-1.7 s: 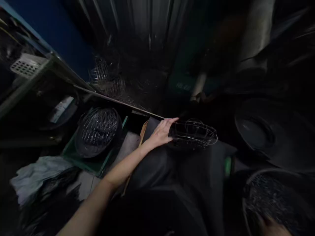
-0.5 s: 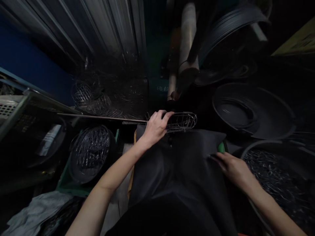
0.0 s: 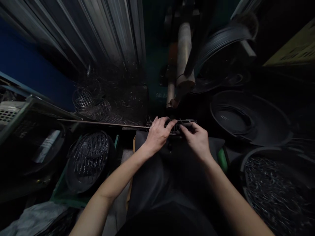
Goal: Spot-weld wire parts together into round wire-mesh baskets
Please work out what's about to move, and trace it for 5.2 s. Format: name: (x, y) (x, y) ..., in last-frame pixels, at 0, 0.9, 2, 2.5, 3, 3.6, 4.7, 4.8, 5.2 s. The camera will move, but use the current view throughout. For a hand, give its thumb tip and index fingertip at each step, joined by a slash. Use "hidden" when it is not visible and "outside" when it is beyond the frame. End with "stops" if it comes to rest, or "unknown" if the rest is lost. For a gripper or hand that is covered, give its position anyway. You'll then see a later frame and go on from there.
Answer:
round wire-mesh basket: (173, 127) (172, 116) (172, 119) (175, 141) (176, 140) (178, 141) (174, 120) (174, 118) (174, 116)
left hand: (165, 128)/(175, 120) (165, 120)/(171, 113) (163, 124)/(170, 117) (167, 147)/(161, 130) (170, 146)/(170, 132) (172, 146)/(176, 132) (168, 125)/(168, 114) (168, 124)/(167, 113) (168, 121)/(166, 111)
right hand: (179, 125)/(181, 127) (176, 118)/(178, 119) (217, 143)/(222, 137) unknown

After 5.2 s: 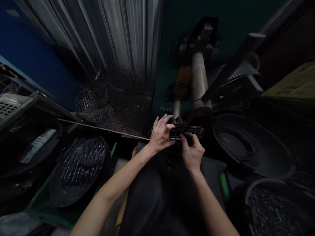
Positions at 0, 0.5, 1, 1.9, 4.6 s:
round wire-mesh basket: (182, 134) (181, 131) (177, 166) (151, 175) (217, 144)
left hand: (175, 138)/(174, 128) (175, 135)/(173, 128) (161, 179)/(165, 177) (124, 171)/(120, 159) unknown

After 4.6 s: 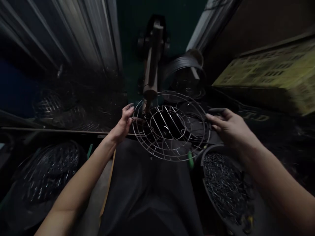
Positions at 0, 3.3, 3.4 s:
round wire-mesh basket: (171, 126) (180, 121) (180, 121)
right hand: (205, 116)/(211, 113) (201, 104)/(206, 101) (201, 103)/(206, 100)

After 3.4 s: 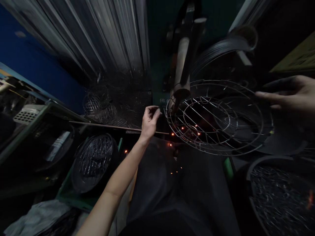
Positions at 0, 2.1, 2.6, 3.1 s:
round wire-mesh basket: (217, 118) (214, 141) (214, 143) (196, 153)
left hand: (163, 107)/(162, 106) (158, 114)/(158, 114) (159, 116)/(158, 117) (159, 108)/(156, 112)

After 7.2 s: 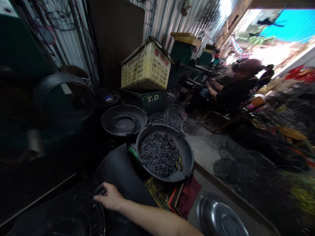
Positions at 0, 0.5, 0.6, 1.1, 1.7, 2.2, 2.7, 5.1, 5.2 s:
round wire-mesh basket: (66, 218) outside outside outside outside outside outside outside outside
right hand: (93, 202)/(95, 194) (99, 197)/(102, 194) (99, 199)/(103, 194) (99, 202)/(104, 195) (81, 204)/(85, 195) (75, 197)/(81, 187) (62, 190)/(65, 188) unknown

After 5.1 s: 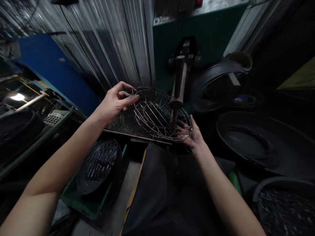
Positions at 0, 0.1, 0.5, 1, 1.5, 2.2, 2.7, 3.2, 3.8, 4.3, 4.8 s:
round wire-mesh basket: (160, 116) (160, 116) (158, 119) (157, 126) (161, 120) (172, 109) (160, 120) (156, 121) (155, 121) (151, 126) (152, 126)
left hand: (138, 100)/(131, 90) (139, 100)/(132, 93) (133, 113)/(127, 107) (134, 131)/(125, 123) (156, 113)/(143, 103) (185, 86)/(163, 78) (137, 128)/(129, 123) (131, 127)/(124, 123) (130, 129)/(123, 125) (133, 134)/(124, 127) (135, 142)/(125, 132)

